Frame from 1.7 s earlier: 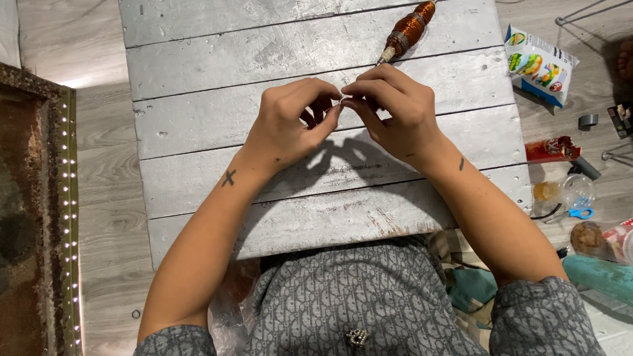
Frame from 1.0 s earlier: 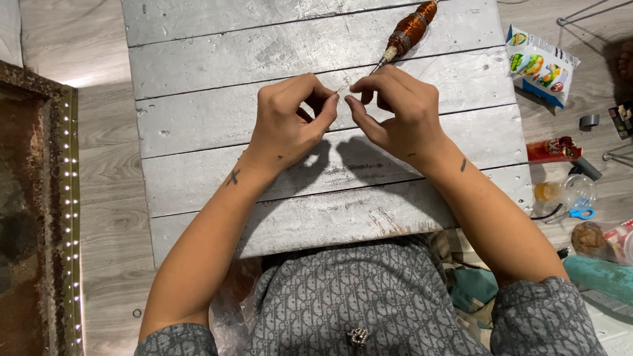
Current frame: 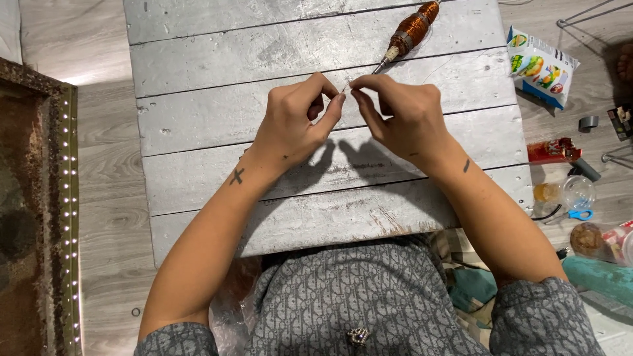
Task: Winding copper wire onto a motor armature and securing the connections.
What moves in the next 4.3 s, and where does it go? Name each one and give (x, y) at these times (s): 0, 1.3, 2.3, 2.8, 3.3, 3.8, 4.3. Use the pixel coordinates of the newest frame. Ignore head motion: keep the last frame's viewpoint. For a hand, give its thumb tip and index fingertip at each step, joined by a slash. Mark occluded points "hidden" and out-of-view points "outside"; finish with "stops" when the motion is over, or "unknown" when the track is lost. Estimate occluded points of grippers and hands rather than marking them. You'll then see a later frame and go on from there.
left hand: (341, 93)/(334, 103) (349, 99)/(313, 134) (337, 96)/(301, 128) (329, 96)/(315, 124) (274, 68)/(272, 102) (255, 87)/(244, 100) (315, 119)/(317, 100)
right hand: (363, 86)/(353, 84) (444, 39)/(399, 18) outside outside (545, 53)/(565, 50) (558, 38)/(552, 28) (354, 88)/(339, 55)

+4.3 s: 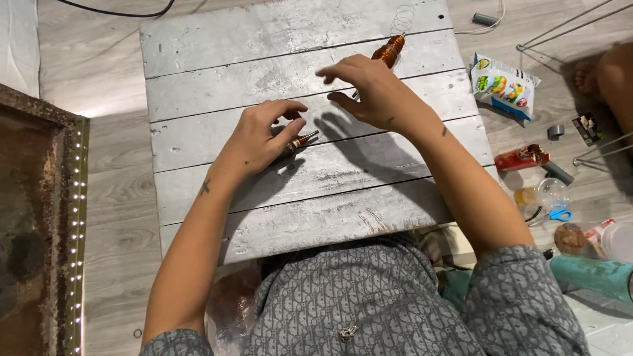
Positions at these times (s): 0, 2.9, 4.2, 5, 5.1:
dark steel motor armature: (281, 148) hidden (298, 117) (289, 144) (289, 144)
left hand: (303, 122)/(304, 109) (292, 339)/outside (317, 114)/(315, 102) (313, 147)/(311, 140) (316, 151)/(311, 136)
right hand: (334, 100)/(319, 73) (417, 279)/(427, 277) (320, 107)/(322, 103) (319, 119)/(322, 118) (315, 122)/(323, 119)

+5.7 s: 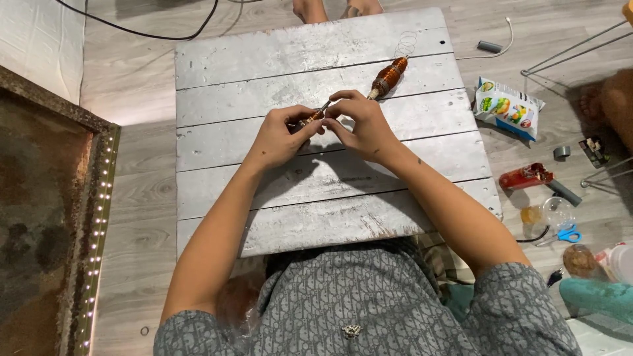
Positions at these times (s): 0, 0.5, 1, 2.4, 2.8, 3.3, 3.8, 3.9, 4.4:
dark steel motor armature: (302, 123) (300, 126) (301, 126) (271, 119) (273, 118) (275, 121) (279, 124) (278, 123) (271, 123)
left hand: (320, 121)/(322, 119) (316, 124)/(315, 132) (311, 122)/(318, 120) (284, 110)/(277, 86) (282, 110)/(278, 89) (286, 120)/(281, 92) (287, 126)/(279, 92) (291, 128)/(278, 92) (263, 111)/(259, 99)
right hand: (323, 120)/(326, 120) (320, 121)/(328, 114) (315, 119)/(325, 113) (404, 78)/(412, 79) (397, 87)/(399, 82) (379, 66)/(408, 87) (368, 73)/(412, 24) (371, 76)/(409, 23) (384, 98)/(369, 42)

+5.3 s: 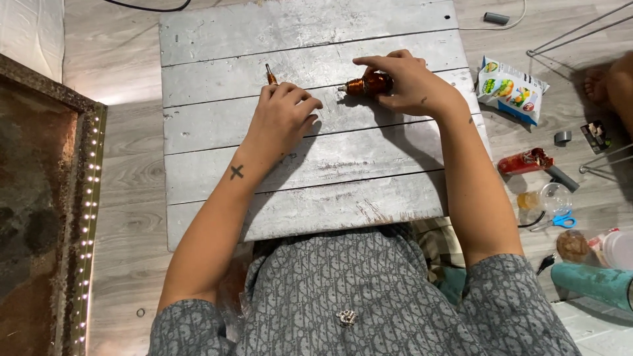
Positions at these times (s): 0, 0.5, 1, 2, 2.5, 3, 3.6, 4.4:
left hand: (313, 116)/(317, 106) (308, 113)/(311, 109) (291, 90)/(281, 110) outside unknown
right hand: (388, 101)/(356, 62) (382, 102)/(355, 74) (347, 95)/(341, 75) (346, 95)/(344, 87) (347, 96)/(344, 89) (347, 95)/(342, 87) (348, 96)/(344, 89) (348, 99)/(346, 92)

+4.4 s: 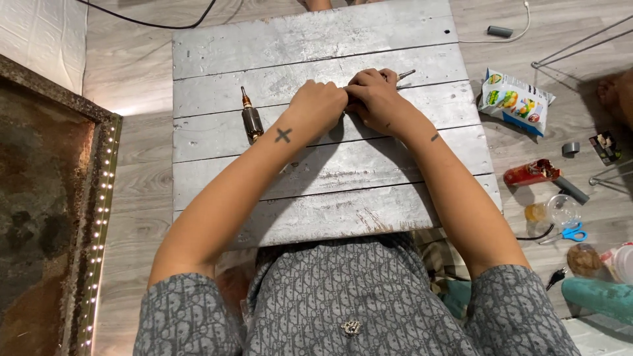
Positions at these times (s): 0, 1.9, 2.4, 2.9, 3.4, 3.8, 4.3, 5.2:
dark steel motor armature: (252, 122) (252, 122) (252, 122) (252, 122) (252, 122) (259, 124) (257, 112) (311, 118)
right hand: (350, 108)/(348, 101) (348, 107)/(344, 95) (352, 109)/(339, 83) (288, 144)/(254, 125) (319, 116)/(312, 115) (323, 118)/(314, 117) (330, 109)/(320, 107) (332, 103)/(329, 105)

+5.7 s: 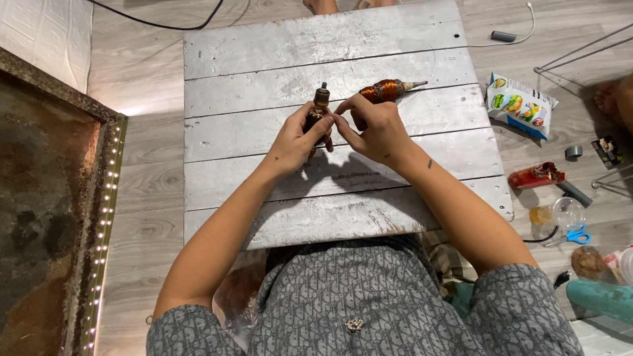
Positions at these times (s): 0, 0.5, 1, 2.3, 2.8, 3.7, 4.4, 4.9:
dark steel motor armature: (315, 122) (318, 127) (320, 131) (320, 134) (320, 132) (320, 148) (312, 129) (310, 133)
left hand: (329, 115)/(334, 120) (312, 106)/(334, 116) (319, 114)/(338, 117) (323, 120)/(337, 125) (320, 109)/(338, 129) (333, 143)/(338, 153) (312, 111)/(321, 128) (315, 112)/(322, 131)
right hand: (338, 115)/(338, 113) (336, 116)/(338, 115) (339, 116)/(339, 116) (340, 122)/(344, 122) (338, 125)/(341, 126) (351, 123)/(350, 124) (334, 128)/(335, 125) (340, 119)/(330, 118)

